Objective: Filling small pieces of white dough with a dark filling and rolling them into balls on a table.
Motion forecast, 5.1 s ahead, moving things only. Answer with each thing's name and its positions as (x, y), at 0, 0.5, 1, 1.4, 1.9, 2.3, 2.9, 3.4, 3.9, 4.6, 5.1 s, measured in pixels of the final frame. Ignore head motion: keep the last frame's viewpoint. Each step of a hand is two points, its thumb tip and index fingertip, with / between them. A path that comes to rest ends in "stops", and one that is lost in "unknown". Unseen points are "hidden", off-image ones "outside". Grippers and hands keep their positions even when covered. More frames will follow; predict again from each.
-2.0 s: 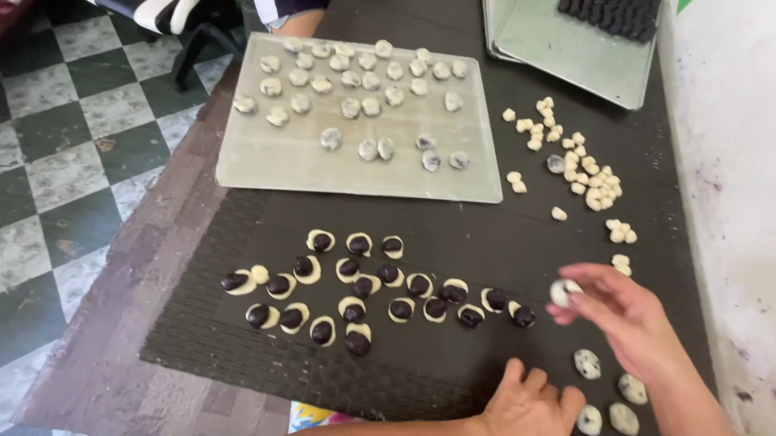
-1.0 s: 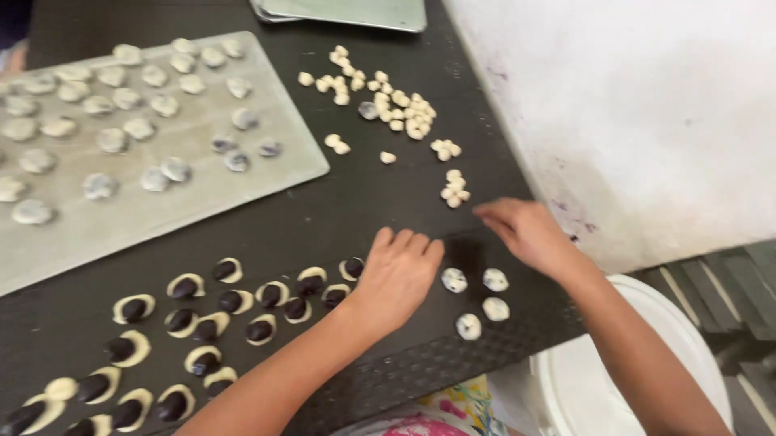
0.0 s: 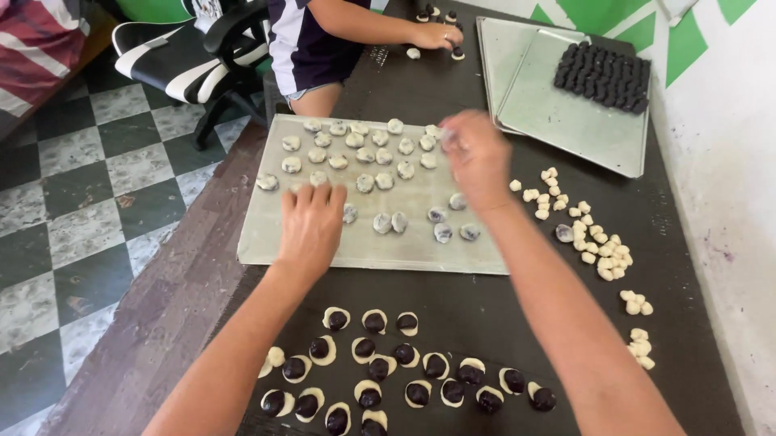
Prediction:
filled dough ball: (446, 137) (420, 195) stops
filled dough ball: outside outside outside (542, 411) (460, 305) (408, 238) stops
filled dough ball: outside outside outside outside (531, 138) (481, 204) stops
dough piece with dark filling: (542, 397) (542, 397) (542, 397) (542, 397) (542, 397) (542, 397) (552, 405) (549, 403) (570, 412) (609, 429) outside
left hand: (332, 202)/(337, 200) (512, 401)/(519, 395) outside outside (426, 204)/(433, 213) (475, 354)/(480, 344) (548, 410)/(549, 397) (528, 404)/(541, 382) (532, 399)/(534, 384) (601, 422)/(595, 410) outside/(621, 432)
right hand: (444, 133)/(441, 132) (634, 388)/(620, 375) outside outside/(669, 415) (529, 137)/(530, 131) (523, 303)/(521, 295) (548, 384)/(546, 381) (568, 399)/(559, 384) (550, 413)/(548, 411) outside/(623, 424) outside

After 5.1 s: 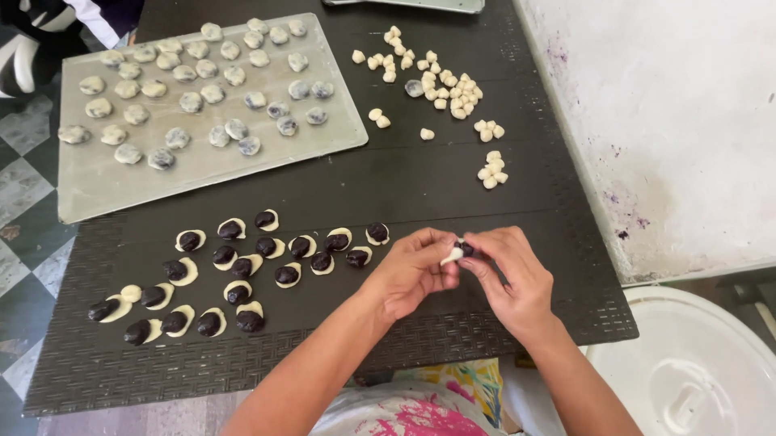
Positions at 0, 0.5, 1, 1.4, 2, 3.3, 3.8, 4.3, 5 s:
dough piece with dark filling: (460, 251) (451, 262) (441, 265) (442, 263) (442, 262) (440, 272) (441, 267) (436, 271) hidden
left hand: (454, 242)/(458, 240) (437, 272)/(452, 228) (439, 272)/(431, 256) (437, 261)/(440, 257) (440, 264)/(437, 258) (436, 269)/(438, 268) (437, 271)/(443, 267) (401, 255)/(411, 233) (377, 244)/(372, 235)
right hand: (463, 257)/(464, 240) (439, 271)/(450, 262) (443, 279)/(446, 262) (441, 263)/(447, 255) (440, 267)/(449, 262) (445, 268)/(449, 265) (441, 269)/(447, 270) (431, 265)/(432, 263) (382, 228)/(380, 223)

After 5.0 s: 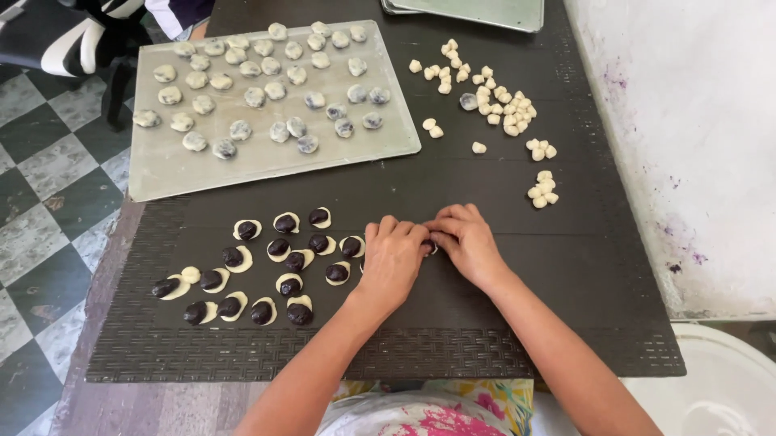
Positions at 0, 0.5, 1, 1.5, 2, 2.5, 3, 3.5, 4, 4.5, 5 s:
dough piece with dark filling: (429, 247) (444, 251) (463, 257) (453, 310) (447, 300) stops
dough piece with dark filling: (405, 262) (405, 262) (405, 262) (405, 262) (405, 262) (405, 262) (407, 264) (410, 266) (438, 260) (440, 277) (434, 269)
left hand: (426, 251)/(422, 242) (426, 242)/(420, 241) (467, 256)/(466, 253) (454, 298)/(453, 297) (434, 306)/(436, 274) (428, 306)/(437, 297) (407, 275)/(408, 258) (412, 268)/(403, 259) (442, 268)/(442, 264) (443, 263)/(445, 266) (420, 272)/(435, 231)
right hand: (431, 235)/(429, 230) (429, 263)/(428, 244) (453, 273)/(462, 256) (455, 318)/(456, 316) (456, 309)/(460, 292) (451, 291)/(446, 284) (410, 254)/(410, 254) (413, 276)/(408, 259) (434, 274)/(437, 251) (449, 279)/(445, 271) (427, 262)/(434, 269)

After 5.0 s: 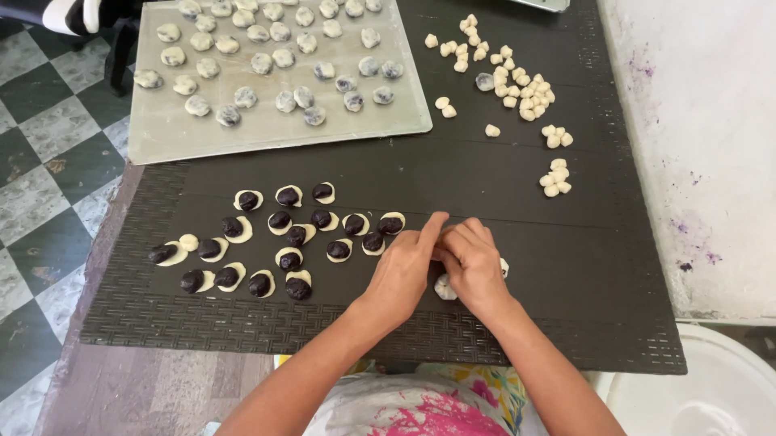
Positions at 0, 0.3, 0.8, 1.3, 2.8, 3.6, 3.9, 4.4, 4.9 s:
dough piece with dark filling: (390, 224) (390, 224) (390, 224) (390, 224) (429, 204) (431, 214) stops
left hand: (423, 255)/(442, 213) (424, 257)/(423, 239) (426, 255)/(429, 242) (431, 249)/(435, 248) (441, 207)/(438, 210) (419, 220)/(433, 171) (422, 224)/(419, 200) (422, 224)/(428, 213) (392, 220)/(386, 187)
right hand: (431, 246)/(438, 253) (440, 262)/(447, 255) (441, 248)/(441, 248) (439, 249)/(443, 247) (431, 214)/(432, 199) (430, 216)/(436, 209) (440, 228)/(443, 202) (429, 217)/(434, 218) (413, 171)/(412, 153)

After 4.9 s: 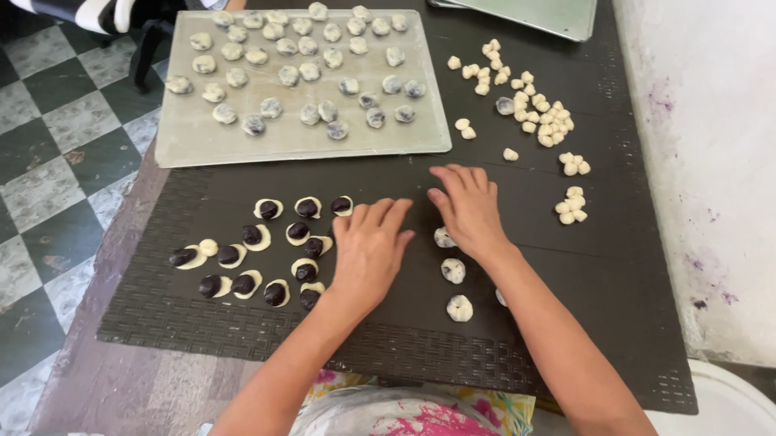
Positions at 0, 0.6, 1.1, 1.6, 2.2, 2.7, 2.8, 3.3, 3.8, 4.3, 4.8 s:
dough piece with dark filling: (389, 261) (391, 266) (390, 269) (405, 276) (413, 303) (405, 296) (403, 295) (395, 297) stops
left hand: (411, 237)/(408, 205) (392, 275)/(388, 261) (392, 274)/(382, 260) (412, 276)/(411, 272) (418, 285)/(420, 292) (394, 298)/(406, 264) (395, 299)/(392, 270) (370, 295)/(378, 269) (358, 276)/(351, 262) (355, 280)/(344, 262) (368, 274)/(365, 272)
right hand: (434, 190)/(434, 172) (396, 251)/(397, 251) (394, 283)/(390, 259) (396, 294)/(403, 263) (412, 304)/(413, 302) (401, 291)/(403, 286) (416, 302)/(415, 280) (398, 270)/(392, 248) (356, 252)/(355, 245) (371, 279)/(359, 255) (358, 299)/(356, 268)

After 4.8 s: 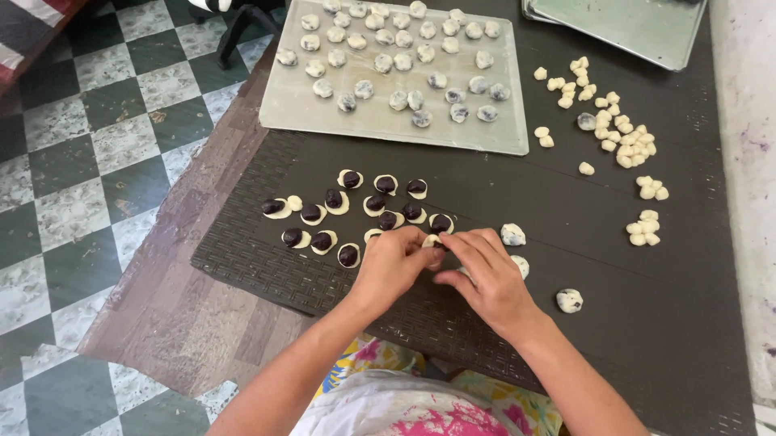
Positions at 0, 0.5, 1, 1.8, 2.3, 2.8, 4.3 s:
dough piece with dark filling: (433, 245) (449, 260) (439, 268) (423, 279) hidden hidden hidden
left hand: (439, 253)/(435, 252) (445, 249)/(450, 249) (416, 279)/(434, 238) (394, 283)/(407, 257) (380, 280)/(378, 265) (370, 279)/(367, 260) (371, 285)/(383, 246)
right hand: (434, 270)/(440, 240) (455, 270)/(456, 250) (422, 271)/(435, 277) (419, 267)/(421, 253) (381, 256)/(391, 249) (387, 277)/(383, 264) (374, 279)/(384, 278)

